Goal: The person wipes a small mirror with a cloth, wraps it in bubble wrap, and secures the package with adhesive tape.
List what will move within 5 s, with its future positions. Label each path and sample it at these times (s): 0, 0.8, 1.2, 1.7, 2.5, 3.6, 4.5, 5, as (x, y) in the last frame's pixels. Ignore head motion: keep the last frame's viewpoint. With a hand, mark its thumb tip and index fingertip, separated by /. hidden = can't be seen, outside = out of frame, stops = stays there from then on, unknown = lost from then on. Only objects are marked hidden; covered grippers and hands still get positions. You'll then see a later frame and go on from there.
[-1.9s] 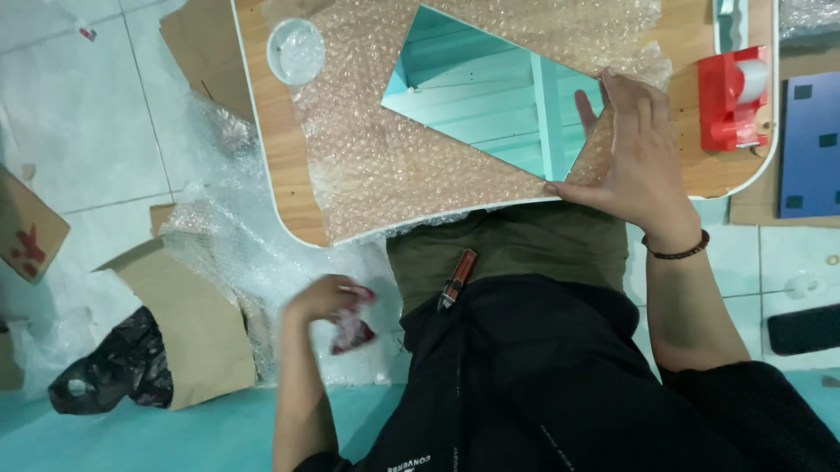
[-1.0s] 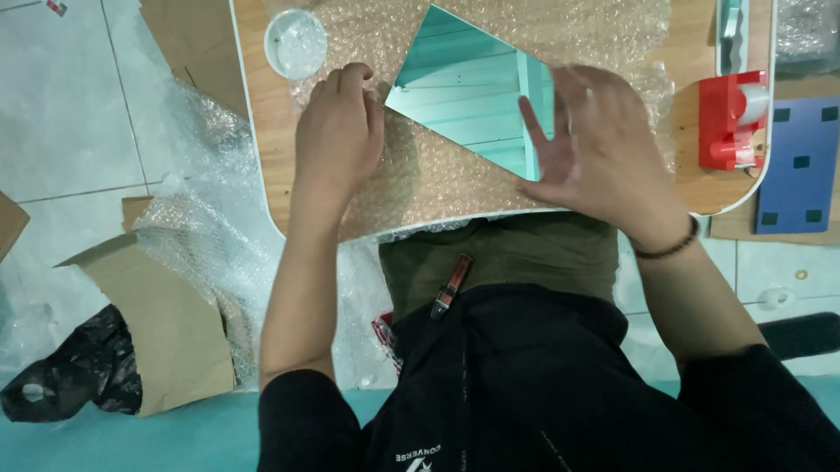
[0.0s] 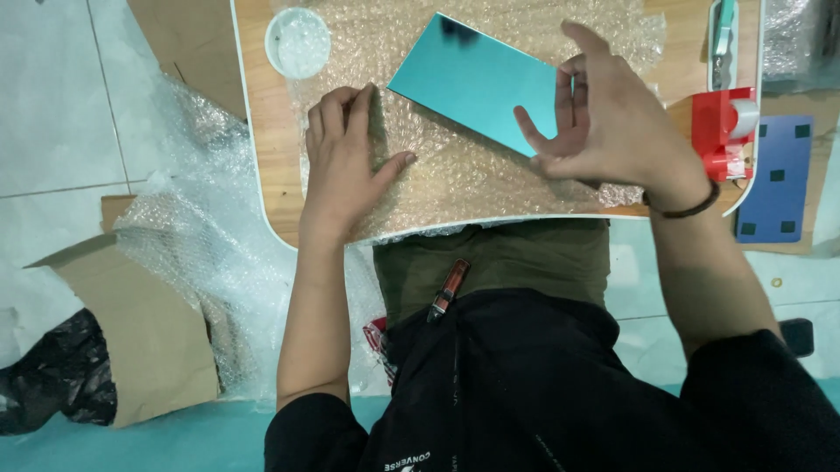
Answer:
rectangular mirror with blue back: (488, 87) (549, 67) (581, 62) (609, 65) (605, 50) (569, 44) (566, 53) (563, 54)
left hand: (412, 155)/(368, 85) (515, 119)/outside (538, 95)/outside (551, 203)/(584, 63) (576, 161)/(568, 112) (475, 183)/(457, 113) stops
right hand: (544, 166)/(567, 29) (682, 114)/(610, 63) (658, 115)/(573, 73) (652, 109)/(581, 74) (665, 165)/(705, 119) (506, 86)/outside (499, 88)/(578, 5) (496, 90)/(575, 4)

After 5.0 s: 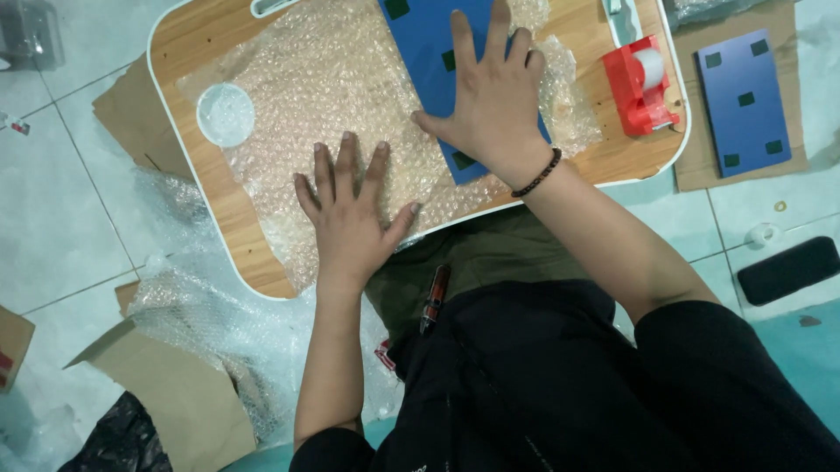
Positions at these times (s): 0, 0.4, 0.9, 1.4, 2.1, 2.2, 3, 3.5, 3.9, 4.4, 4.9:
rectangular mirror with blue back: (458, 64) (457, 63) (458, 62) (458, 65) (459, 66) (460, 66) (459, 68) (466, 86) stops
bubble wrap sheet: (378, 111) (378, 111) (378, 111) (378, 111) (378, 111) (378, 111) (378, 111) (378, 111) (370, 123) (375, 128) (356, 134)
left hand: (421, 204)/(384, 145) (420, 206)/(384, 146) (420, 206)/(382, 146) (420, 205)/(381, 145) (419, 206)/(381, 145) (418, 206)/(381, 145) (418, 207)/(380, 146) (416, 211)/(381, 149) (384, 218)/(349, 154) (394, 169)/(381, 125) (484, 125)/(494, 6)
right hand: (421, 108)/(462, 11) (423, 105)/(463, 9) (423, 104)/(465, 11) (423, 108)/(466, 13) (425, 106)/(469, 14) (427, 106)/(469, 16) (428, 107)/(468, 12) (453, 95)/(488, 33) (546, 173)/(543, 146) (547, 172)/(570, 124) (571, 166)/(575, 130)

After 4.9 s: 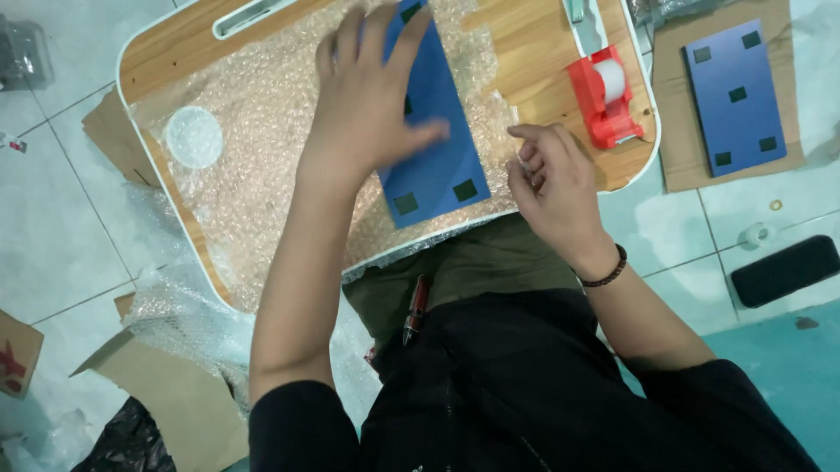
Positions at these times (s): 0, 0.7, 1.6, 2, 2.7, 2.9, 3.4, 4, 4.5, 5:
rectangular mirror with blue back: (415, 105) (384, 105) (386, 104) (389, 105) (408, 97) stops
bubble wrap sheet: (304, 142) (304, 142) (304, 142) (304, 142) (304, 142) (304, 142) (291, 125) (264, 131) (252, 137) (253, 135)
left hand: (432, 130)/(422, 13) (409, 235)/(385, 194) (402, 224)/(381, 208) (403, 225)/(383, 209) (425, 227)/(410, 202) (425, 171)/(435, 153) (418, 36)/(435, 11) (365, 97)/(367, 82) (362, 115)/(360, 101) (393, 12)/outside
right hand: (515, 168)/(513, 132) (479, 182)/(474, 165) (474, 188)/(470, 166) (474, 188)/(471, 166) (576, 154)/(575, 146) (535, 182)/(548, 152) (508, 181)/(528, 120) (457, 194)/(454, 175) (481, 168)/(461, 169) (467, 179)/(484, 69)

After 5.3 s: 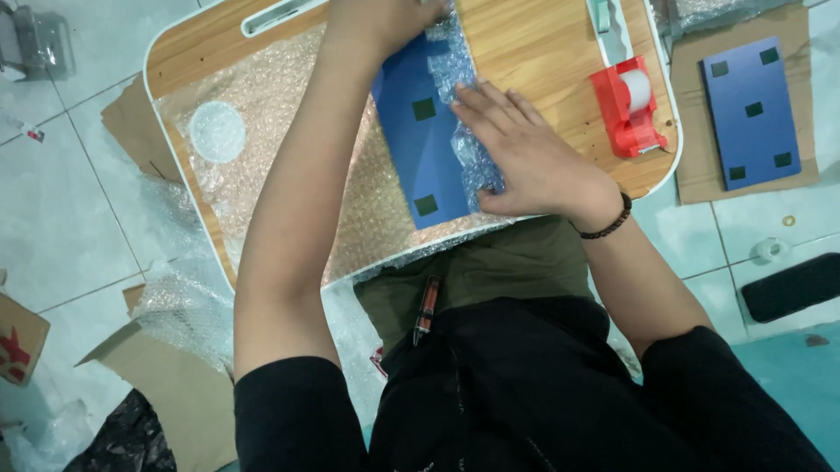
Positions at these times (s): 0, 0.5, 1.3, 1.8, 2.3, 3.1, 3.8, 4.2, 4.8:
bubble wrap sheet: (276, 138) (304, 145) (308, 140) (322, 151) (344, 137) stops
red tape dispenser: (627, 108) (627, 108) (627, 108) (627, 108) (619, 123) (616, 125) (623, 123) (628, 121) (631, 119)
left hand: (425, 15)/outside (451, 49)/(450, 15) (441, 70)/(424, 11) (492, 66)/(496, 8) (595, 103)/(646, 86) (592, 98)/(639, 80) (598, 96)/(645, 75) (610, 82)/(650, 70) (608, 88)/(647, 73)
right hand: (486, 197)/(455, 104) (485, 199)/(448, 109) (475, 189)/(442, 124) (573, 194)/(567, 171) (674, 132)/(661, 140) (681, 149)/(670, 174) (677, 163)/(674, 177) (667, 158)/(670, 174) (665, 159)/(671, 173)

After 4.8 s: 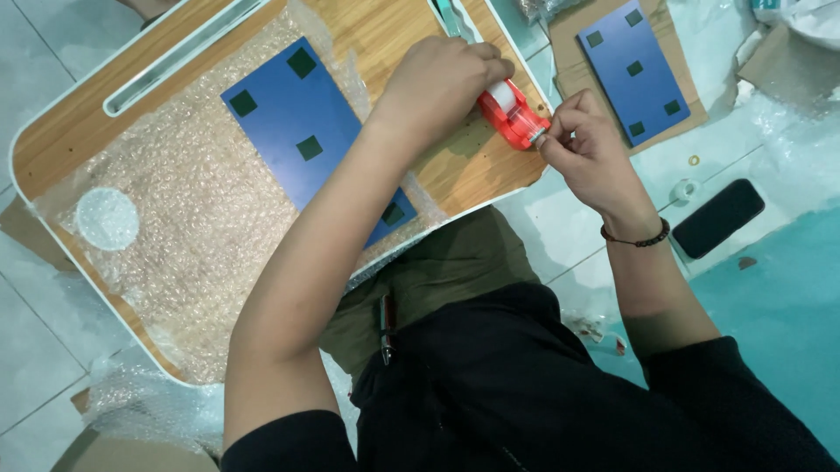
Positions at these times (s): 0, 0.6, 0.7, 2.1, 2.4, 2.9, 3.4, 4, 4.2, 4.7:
red tape dispenser: (509, 110) (505, 108) (506, 110) (506, 113) (507, 111) (504, 108) (484, 107) (480, 102) (469, 104) (469, 104)
piece of clear tape: (538, 135) (596, 92) (588, 70) (576, 90) (573, 91) (578, 89) (592, 110) (539, 73) (510, 116) (437, 224)
piece of clear tape: hidden hidden hidden (545, 137) (543, 138) (542, 136) (522, 143) (452, 190) (431, 204) (381, 236)
left hand: (467, 92)/(496, 69) (466, 85)/(495, 66) (467, 85)/(494, 68) (462, 86)/(489, 69) (464, 86)/(490, 68) (463, 88)/(488, 70) (450, 120)/(490, 24) (376, 173)/(379, 144) (378, 243)/(370, 213) (392, 250)/(390, 240)
right hand: (541, 142)/(550, 154) (579, 119)/(594, 99) (560, 112)/(584, 80) (548, 138)/(570, 92) (544, 140)/(567, 91) (550, 143)/(575, 92) (528, 144)/(580, 114) (483, 136)/(536, 79) (498, 183)/(536, 151) (432, 270)/(433, 227)

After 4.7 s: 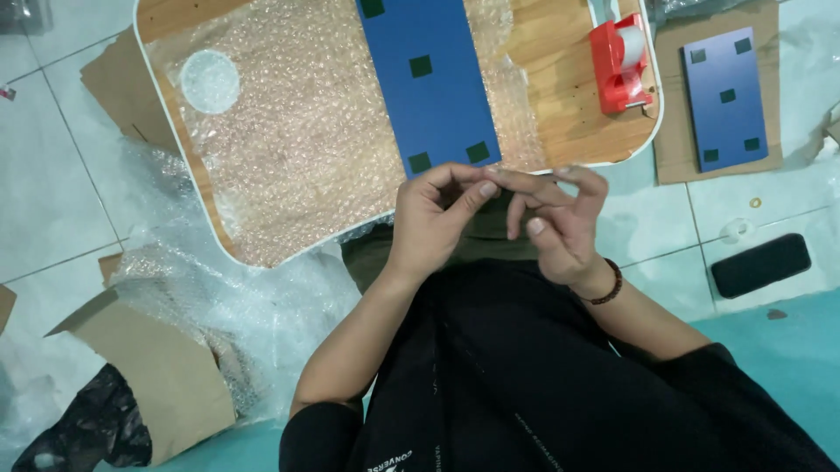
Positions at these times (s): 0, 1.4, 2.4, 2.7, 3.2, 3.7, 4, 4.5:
bubble wrap sheet: (336, 102) (317, 108) (317, 105) (317, 107) stops
piece of clear tape: (564, 170) hidden hidden hidden hidden hidden (438, 7) (428, 3)
piece of clear tape: (492, 170) (439, 118) (448, 129) (444, 133) hidden hidden hidden hidden
left hand: (492, 189)/(491, 180) (434, 120)/(430, 137) (448, 128)/(423, 134) (448, 133)/(411, 137) (416, 110)/(409, 130) (405, 58)/(400, 64) (450, 29)/outside (431, 11)/(427, 23)
right hand: (536, 216)/(563, 171) (469, 150)/(477, 79) (466, 155)/(475, 78) (462, 155)/(474, 82) (488, 52)/outside (461, 62)/outside (475, 64)/(436, 7) (467, 63)/outside

